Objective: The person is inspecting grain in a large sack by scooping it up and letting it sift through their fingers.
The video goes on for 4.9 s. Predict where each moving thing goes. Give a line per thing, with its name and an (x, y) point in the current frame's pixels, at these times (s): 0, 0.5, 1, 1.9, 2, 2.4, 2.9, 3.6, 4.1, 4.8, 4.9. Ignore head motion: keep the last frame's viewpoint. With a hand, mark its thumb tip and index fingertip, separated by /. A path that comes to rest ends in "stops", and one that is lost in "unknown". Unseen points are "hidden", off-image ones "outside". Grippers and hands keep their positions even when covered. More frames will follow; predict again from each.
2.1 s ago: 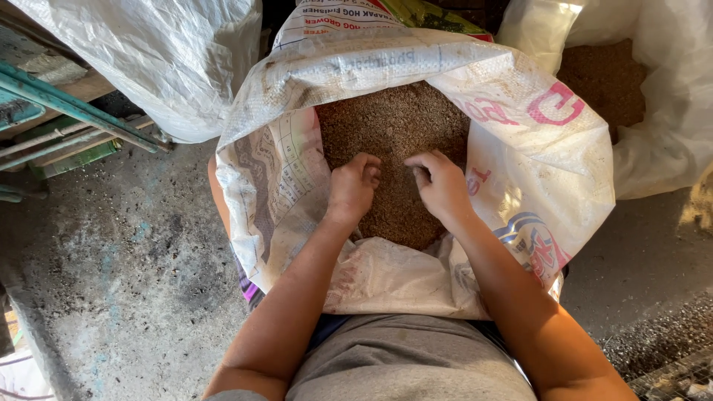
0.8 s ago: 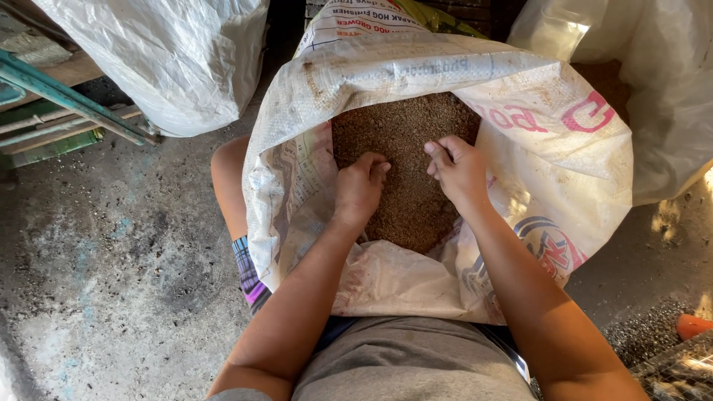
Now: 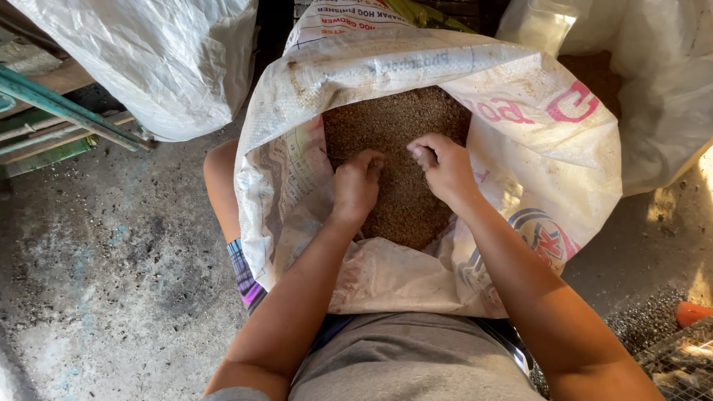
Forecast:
left hand: (372, 162)/(377, 152) (366, 153)/(364, 134) (360, 151)/(359, 136) (359, 154)/(358, 141) (359, 154)/(358, 139) (380, 192)/(394, 153) (389, 167)/(394, 152) (393, 162)/(390, 150) (413, 160)/(371, 163) (412, 148)/(398, 160) (405, 169)/(391, 149)
right hand: (417, 146)/(413, 146) (441, 211)/(441, 195) (433, 160)/(431, 176) (428, 159)/(419, 156) (427, 156)/(420, 162) (407, 195)/(403, 162) (421, 146)/(415, 133) (425, 148)/(428, 142) (408, 157)/(419, 152) (411, 147)/(417, 147) (417, 163)/(431, 144)

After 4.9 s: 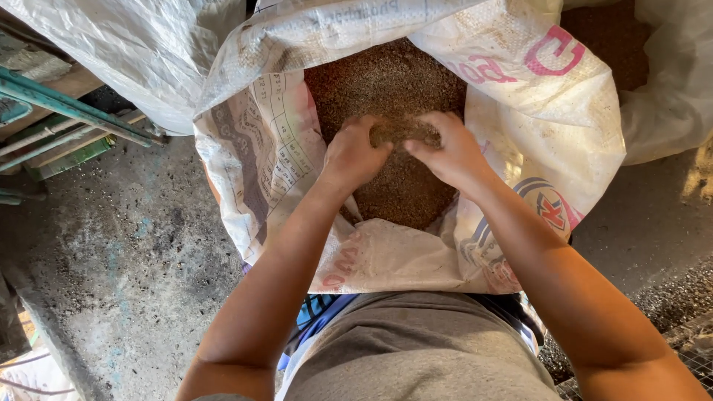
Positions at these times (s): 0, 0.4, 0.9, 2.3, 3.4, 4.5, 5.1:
large white woven sack of grain with pink lettering: (401, 138) (401, 138) (405, 137) (423, 120) (411, 144) stops
left hand: (397, 145)/(384, 125) (366, 159)/(394, 127) (342, 205)/(345, 208) (336, 175)/(330, 192) (393, 127)/(384, 116) (406, 96)/(396, 129) (386, 128)/(349, 146)
right hand: (406, 136)/(422, 116) (415, 155)/(412, 139) (401, 247)/(408, 238) (463, 205)/(432, 198) (426, 139)/(432, 133) (428, 111)/(444, 108) (416, 131)/(435, 135)

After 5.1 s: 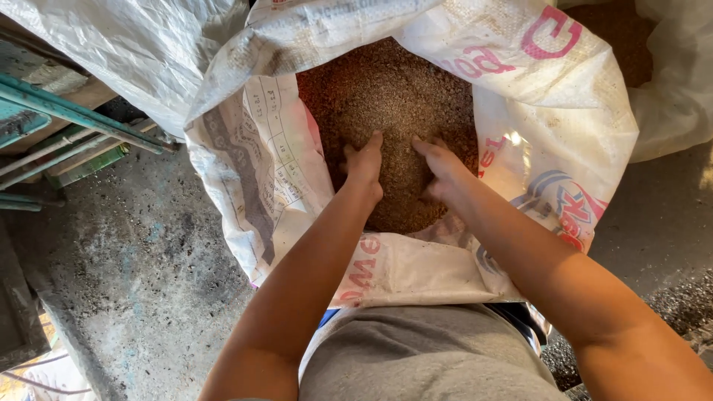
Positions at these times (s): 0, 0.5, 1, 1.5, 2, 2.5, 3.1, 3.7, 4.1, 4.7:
left hand: (379, 130)/(346, 149) (403, 121)/(389, 127) (397, 114)/(353, 119) (406, 138)/(392, 127) (388, 135)/(392, 120) (400, 126)/(403, 126) (402, 127)/(393, 135) (393, 135)/(380, 142) (383, 141)/(373, 158) (316, 225)/(317, 233)
right hand: (409, 132)/(430, 136) (405, 135)/(406, 106) (409, 119)/(412, 141) (416, 132)/(411, 120) (421, 121)/(409, 106) (421, 103)/(412, 117) (411, 112)/(405, 133) (403, 116)/(403, 140) (404, 122)/(401, 138) (326, 201)/(306, 185)

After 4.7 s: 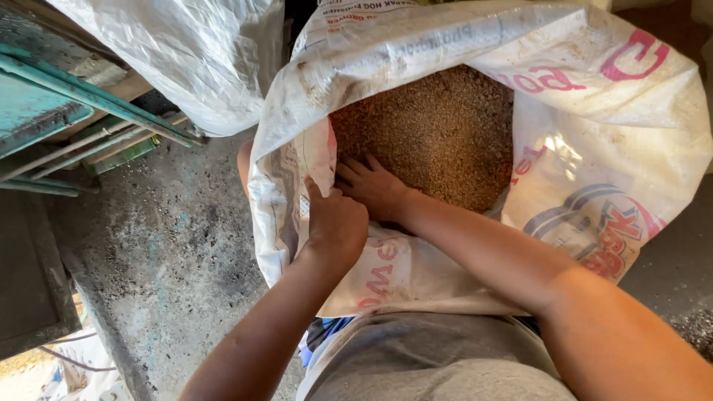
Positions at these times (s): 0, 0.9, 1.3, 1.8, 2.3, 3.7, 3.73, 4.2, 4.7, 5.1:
left hand: (348, 225)/(348, 232) (389, 139)/(396, 138) (397, 132)/(393, 130) (374, 149)/(369, 159) (398, 135)/(396, 141) (416, 154)/(414, 145) (419, 151)/(409, 142) (424, 148)/(430, 123) (399, 138)/(405, 131) (394, 137)/(402, 126)
right hand: (357, 200)/(338, 183) (425, 106)/(415, 128) (420, 147)/(413, 120) (484, 143)/(498, 156) (451, 141)/(470, 122) (461, 136)/(459, 134) (463, 136)/(461, 136) (441, 166)/(445, 146) (481, 130)/(473, 141) (477, 135)/(471, 148)

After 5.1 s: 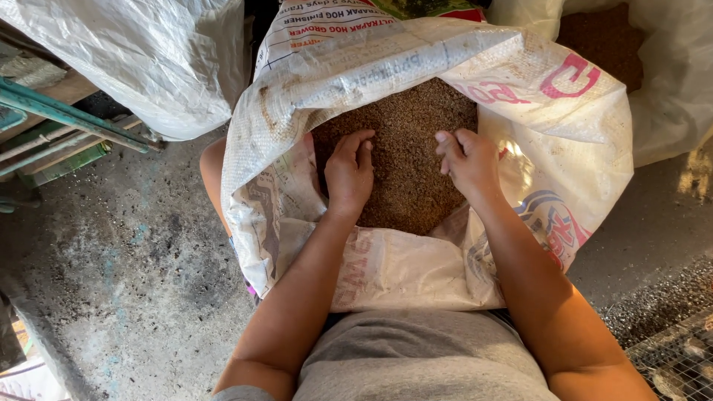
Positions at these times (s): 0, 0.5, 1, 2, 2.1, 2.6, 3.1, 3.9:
right hand: (441, 136)/(437, 149) (442, 139)/(437, 140) (440, 138)/(434, 136) (447, 139)/(437, 140) (446, 139)/(436, 143) (437, 140)/(434, 144) (430, 139)/(420, 140) (449, 124)/(435, 143)

